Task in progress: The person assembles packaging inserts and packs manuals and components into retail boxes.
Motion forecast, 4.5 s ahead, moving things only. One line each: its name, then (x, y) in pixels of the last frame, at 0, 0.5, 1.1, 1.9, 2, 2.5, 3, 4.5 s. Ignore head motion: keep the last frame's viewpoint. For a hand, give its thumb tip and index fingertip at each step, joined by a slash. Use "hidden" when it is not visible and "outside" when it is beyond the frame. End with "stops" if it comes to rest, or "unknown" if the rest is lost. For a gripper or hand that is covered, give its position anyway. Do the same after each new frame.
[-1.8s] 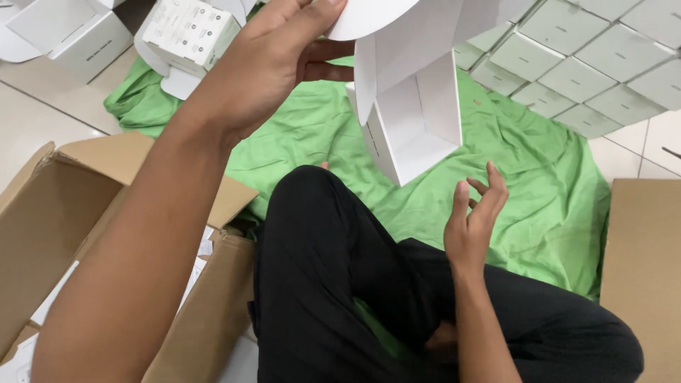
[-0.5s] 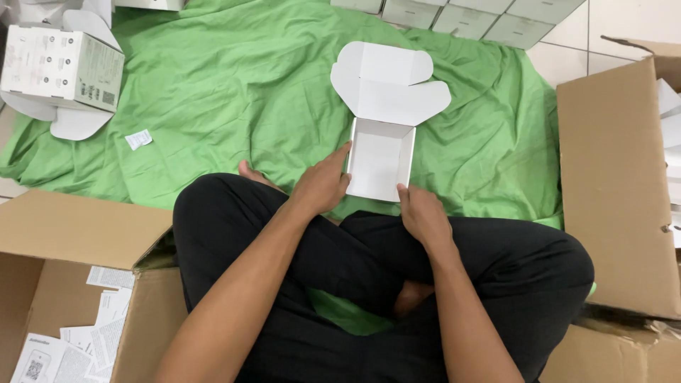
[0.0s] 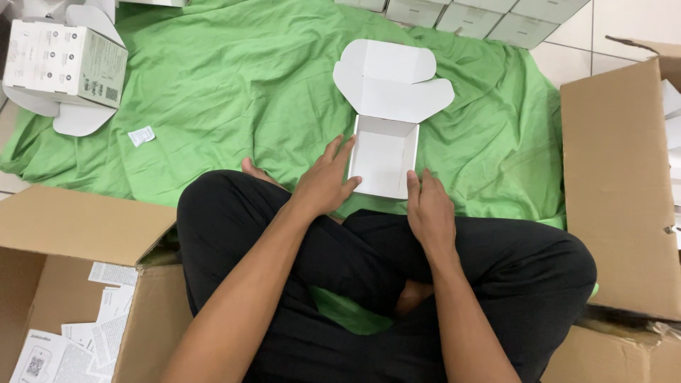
Jio logo warranty card: hidden (112, 361) (112, 361) (112, 361) (117, 374) (98, 376) (84, 357) (80, 285)
QR code leaflet: (40, 357) (40, 357) (40, 357) (40, 357) (40, 357) (40, 357) (40, 357) (72, 336)
left hand: (359, 181)/(351, 136) (351, 170)/(333, 123) (139, 257)/(94, 211) outside outside/(65, 372) outside outside outside
right hand: (410, 175)/(421, 174) (400, 173)/(414, 146) (217, 197)/(213, 151) (54, 349)/(17, 345) (55, 348)/(18, 339) (58, 345)/(22, 335) (74, 364)/(35, 330) (70, 304)/(61, 271)

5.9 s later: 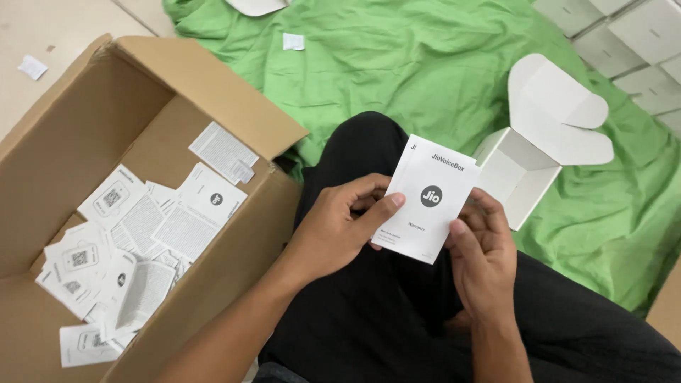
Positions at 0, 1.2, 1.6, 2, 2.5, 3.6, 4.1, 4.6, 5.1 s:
Jio logo warranty card: (426, 198) (499, 187) (494, 177) stops
left hand: (401, 198)/(407, 199) (516, 190)/(512, 177) (533, 193)/(525, 182) (546, 213)/(552, 198) (585, 247)/(608, 218) outside outside outside outside
right hand: (459, 223)/(468, 190) (555, 222)/(559, 214) (561, 222)/(563, 213) (557, 223)/(571, 209) (594, 245)/(640, 231) outside outside outside outside

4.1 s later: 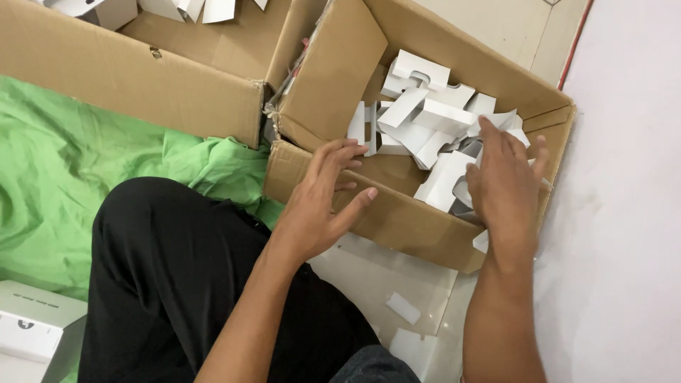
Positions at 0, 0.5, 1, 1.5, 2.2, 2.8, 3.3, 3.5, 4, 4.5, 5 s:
white folded insert with oblong slots: (447, 181) (450, 179) (410, 132) (277, 186) outside outside outside outside outside outside outside
left hand: (372, 193)/(366, 147) (382, 183)/(372, 143) (384, 184)/(350, 122) (252, 240)/(255, 232) outside outside outside outside outside outside outside
right hand: (469, 168)/(485, 122) (461, 179)/(465, 147) (442, 123)/(466, 98) (323, 178)/(322, 145) outside outside outside outside outside outside outside

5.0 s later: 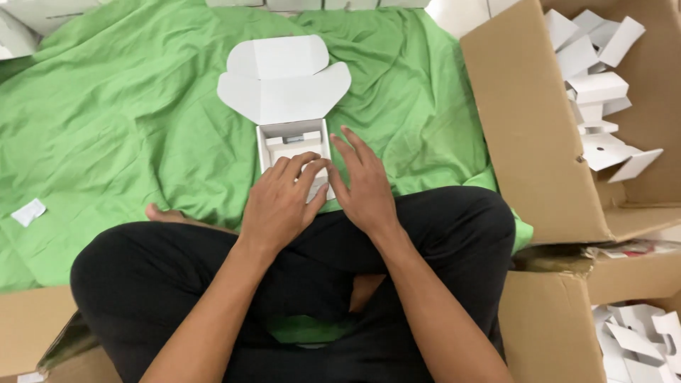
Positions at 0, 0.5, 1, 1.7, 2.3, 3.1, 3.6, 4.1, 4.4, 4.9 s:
white tray insert with round notches: (598, 91) (598, 91) (598, 91) (598, 91) (623, 103) (641, 167) (574, 180) (360, 175) (291, 165) (266, 121)
left hand: (325, 187)/(325, 163) (449, 167)/(450, 131) (587, 179)/(593, 138) (559, 172)/(560, 127) (554, 171)/(562, 128) (584, 189)/(572, 116) (564, 225)/(544, 116) (339, 207)/(322, 130) (274, 196)/(254, 133) (237, 142)/(222, 87)
right hand: (331, 167)/(335, 137) (495, 144)/(502, 112) (608, 175)/(611, 158) (576, 134)/(574, 121) (650, 106)/(648, 98) outside (627, 197)/(624, 168) (438, 162)/(421, 133) (337, 197)/(338, 117) (305, 150)/(299, 83)

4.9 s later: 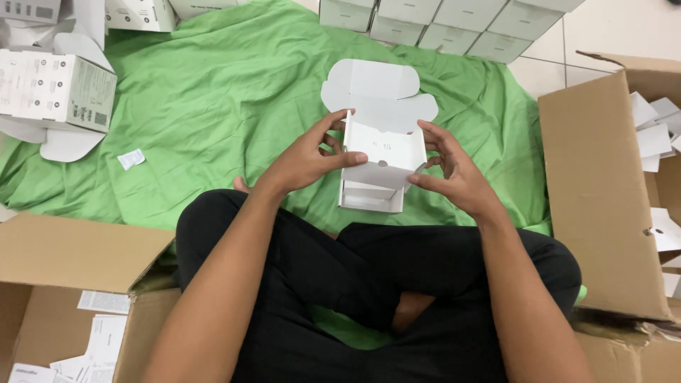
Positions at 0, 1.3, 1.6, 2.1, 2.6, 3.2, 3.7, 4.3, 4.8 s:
white tray insert with round notches: (383, 149) (371, 173) (373, 173) (371, 177) (373, 168) (372, 167) (372, 168) (374, 173) (374, 173)
left hand: (363, 162)/(351, 112) (351, 201)/(342, 144) (353, 202)/(348, 142) (352, 197)/(353, 163) (345, 184)/(355, 154) (356, 186)/(354, 155) (366, 185)/(359, 152) (340, 125)/(333, 124) (330, 115)/(347, 127)
right hand: (412, 182)/(420, 122) (392, 201)/(394, 150) (391, 203)/(386, 170) (385, 202)/(385, 179) (386, 191)/(387, 168) (383, 189)/(384, 169) (382, 189)/(389, 162) (424, 145)/(405, 140) (442, 141)/(416, 146)

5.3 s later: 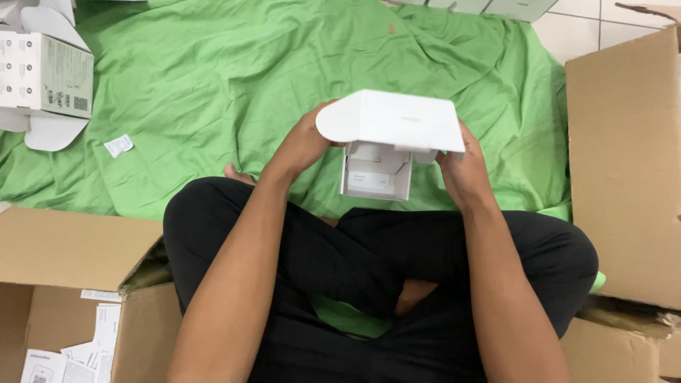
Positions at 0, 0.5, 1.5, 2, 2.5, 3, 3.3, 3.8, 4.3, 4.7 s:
white retail box with hinged lid: (379, 154) (382, 155) (381, 158) (377, 158) (376, 149) (379, 148) (380, 147) (382, 142) (381, 139) (389, 123)
left hand: (342, 121)/(354, 105) (349, 129)/(359, 108) (315, 102)/(326, 115) (351, 180)/(314, 152) (351, 174)/(307, 132) (355, 171)/(341, 182) (357, 172)/(340, 179) (359, 164)/(342, 160) (359, 165)/(339, 149) (357, 140)/(345, 125)
right hand: (444, 127)/(433, 111) (454, 122)/(419, 117) (423, 162)/(418, 129) (404, 186)/(426, 145) (393, 181)/(420, 166) (400, 169)/(402, 189) (402, 168)/(410, 174) (407, 163)/(410, 177) (404, 180)/(411, 160) (427, 158)/(419, 146)

